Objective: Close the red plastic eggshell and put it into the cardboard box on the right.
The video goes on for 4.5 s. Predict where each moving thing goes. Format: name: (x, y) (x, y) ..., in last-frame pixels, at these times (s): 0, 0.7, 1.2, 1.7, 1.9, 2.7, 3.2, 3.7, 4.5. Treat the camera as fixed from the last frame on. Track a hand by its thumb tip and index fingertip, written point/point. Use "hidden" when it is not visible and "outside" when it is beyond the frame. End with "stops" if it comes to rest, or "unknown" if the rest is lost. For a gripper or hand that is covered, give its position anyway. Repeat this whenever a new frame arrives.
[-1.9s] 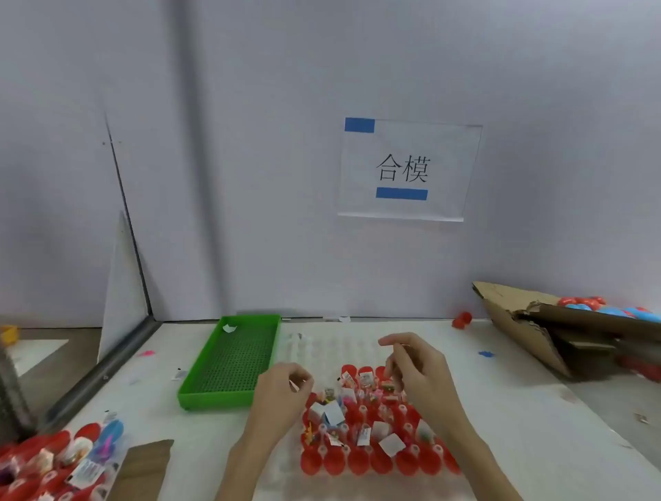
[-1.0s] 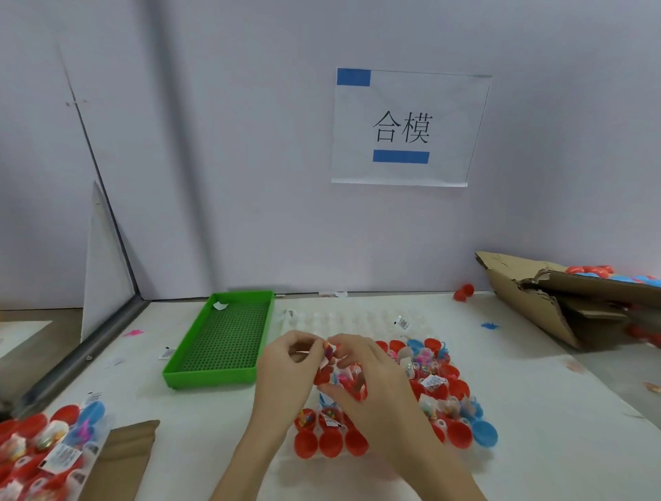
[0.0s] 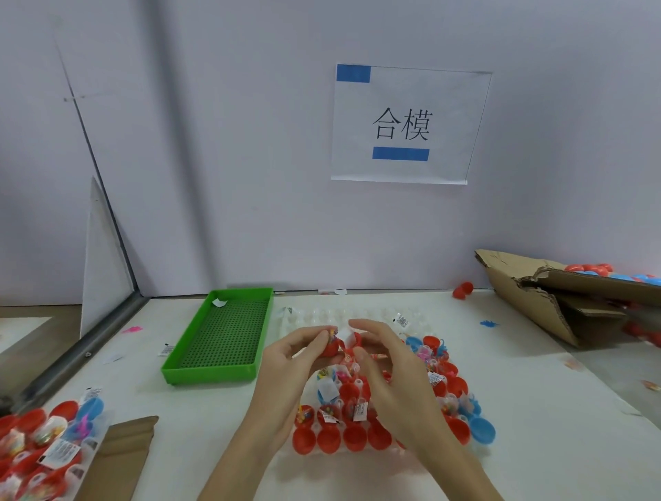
red plastic eggshell: (340, 345) (340, 349) (354, 355) (367, 357) (357, 356) (355, 348) (356, 345) (355, 345) (358, 333)
left hand: (327, 335)/(336, 329) (333, 337)/(334, 330) (341, 342)/(348, 340) (356, 347)/(361, 342) (352, 342)/(353, 329) (339, 339)/(336, 344) (344, 337)/(344, 338) (352, 349)/(356, 344) (360, 342)/(355, 316)
right hand: (355, 348)/(348, 324) (341, 360)/(346, 351) (369, 334)/(367, 340) (371, 335)/(376, 326) (363, 340)/(365, 331) (358, 346)/(364, 328) (365, 338)/(367, 327) (357, 344)/(355, 324) (369, 333)/(366, 317)

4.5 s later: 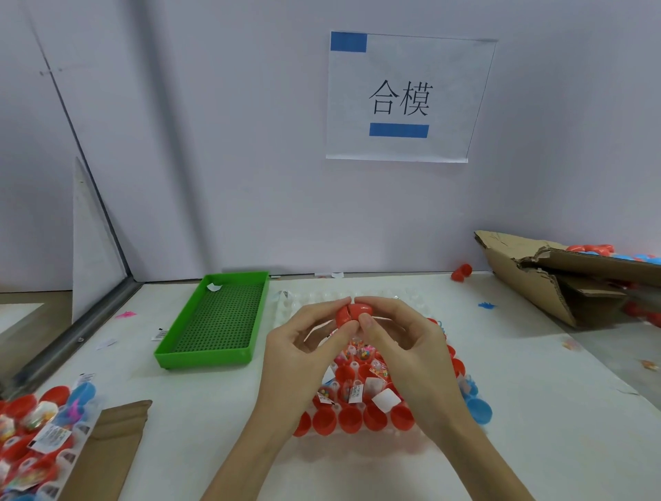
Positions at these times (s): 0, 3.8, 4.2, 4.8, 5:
red plastic eggshell: (353, 315) (363, 323) (352, 324) (377, 306) (460, 235)
left hand: (355, 324)/(350, 298) (376, 318)/(381, 336) (363, 320)/(363, 342) (298, 296)/(337, 342) (283, 293)/(322, 336)

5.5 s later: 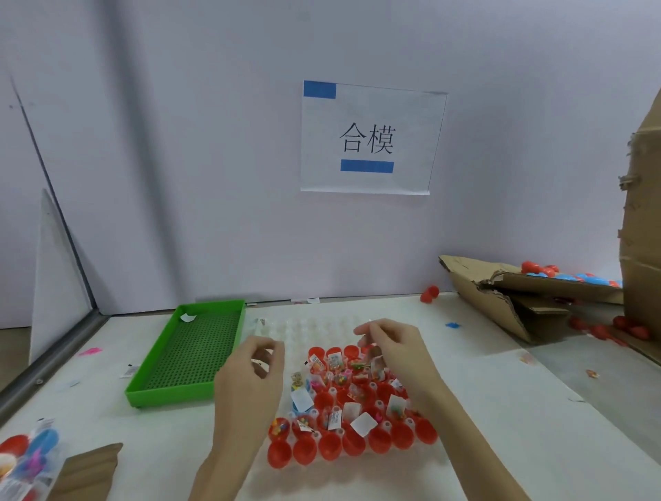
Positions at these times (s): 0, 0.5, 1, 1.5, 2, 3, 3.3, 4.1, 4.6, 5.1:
red plastic eggshell: (316, 358) (316, 358) (316, 358) (320, 360) (321, 344) (266, 355) (245, 363) (266, 364) (294, 367) (309, 367)
small wrapped toy: hidden hidden hidden hidden hidden hidden hidden (295, 341) (302, 369) (313, 363)
left hand: (282, 345)/(282, 352) (298, 374)/(306, 366) (301, 369)/(313, 366) (320, 338)/(316, 340) (302, 339)/(307, 343) (270, 355)/(263, 339) (251, 363)/(245, 346) (269, 365)/(265, 345) (300, 364)/(292, 361) (300, 350)/(318, 352)
right hand: (374, 327)/(357, 333) (356, 347)/(346, 348) (351, 348)/(341, 350) (357, 347)/(347, 349) (353, 351)/(346, 337) (328, 348)/(311, 329) (310, 347)/(301, 352) (307, 331)/(304, 334) (310, 360)/(310, 361) (324, 357)/(327, 357)

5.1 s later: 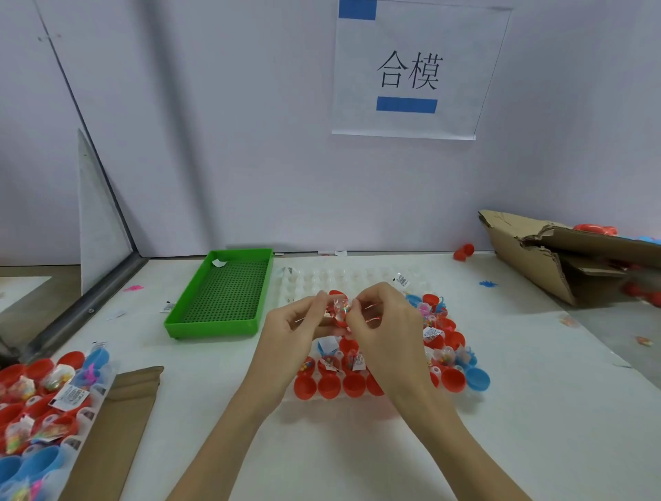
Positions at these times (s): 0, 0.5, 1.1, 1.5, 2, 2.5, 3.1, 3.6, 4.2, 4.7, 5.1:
red plastic eggshell: (337, 309) (332, 308) (336, 309) (335, 307) (343, 301) (343, 296) (345, 303) (351, 300) (337, 304) stops
left hand: (328, 292)/(345, 295) (330, 310)/(336, 301) (329, 303)/(343, 296) (323, 306)/(335, 295) (321, 301)/(323, 293) (330, 311)/(340, 299) (333, 311)/(343, 299) (338, 309)/(346, 297) (338, 311)/(342, 297) (340, 308)/(335, 293) (343, 313)/(327, 285)
right hand: (352, 302)/(354, 302) (336, 304)/(337, 303) (342, 305)/(343, 302) (337, 305)/(341, 297) (341, 301)/(349, 298) (344, 301)/(344, 295) (357, 292)/(356, 283) (356, 288)/(348, 284) (351, 292)/(349, 281) (348, 288)/(344, 286) (346, 290)/(344, 282)

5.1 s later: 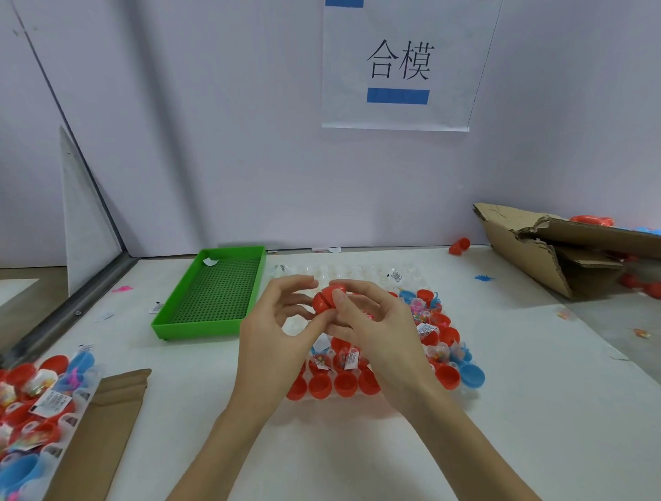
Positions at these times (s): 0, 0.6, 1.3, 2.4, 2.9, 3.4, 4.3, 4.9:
red plastic eggshell: (328, 300) (326, 297) (336, 303) (323, 305) (336, 308) (332, 302) (313, 293) (320, 298)
left hand: (333, 310)/(316, 282) (325, 310)/(321, 276) (323, 324)/(327, 292) (332, 316)/(322, 302) (325, 326)/(321, 302) (326, 318)/(322, 291) (304, 284)/(324, 293) (305, 278)/(334, 308)
right hand: (335, 287)/(333, 279) (333, 295)/(326, 280) (320, 308)/(323, 300) (335, 296)/(323, 284) (319, 311)/(321, 307) (317, 304)/(319, 302) (319, 310)/(320, 272) (314, 304)/(325, 281)

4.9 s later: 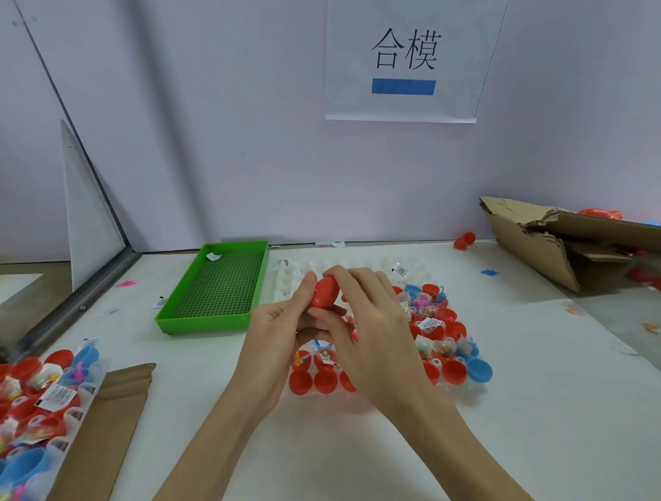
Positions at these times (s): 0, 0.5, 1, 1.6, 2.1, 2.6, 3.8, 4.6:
red plastic eggshell: (325, 292) (330, 293) (339, 294) (332, 293) (512, 169) hidden hidden hidden
red plastic eggshell: hidden hidden hidden hidden (359, 298) (359, 298) (353, 281) (323, 296)
left hand: (310, 272)/(339, 303) (327, 291)/(334, 303) (336, 297)/(342, 302) (341, 306)/(324, 294) (255, 266)/(291, 291) (269, 275)/(293, 297) (317, 300)/(315, 283) (319, 300)/(326, 282)
right hand: (319, 298)/(330, 275) (328, 308)/(334, 274) (340, 308)/(339, 285) (331, 314)/(332, 266) (498, 172)/(474, 173) (384, 272)/(371, 265) (365, 257)/(361, 262) (336, 292)/(338, 271)

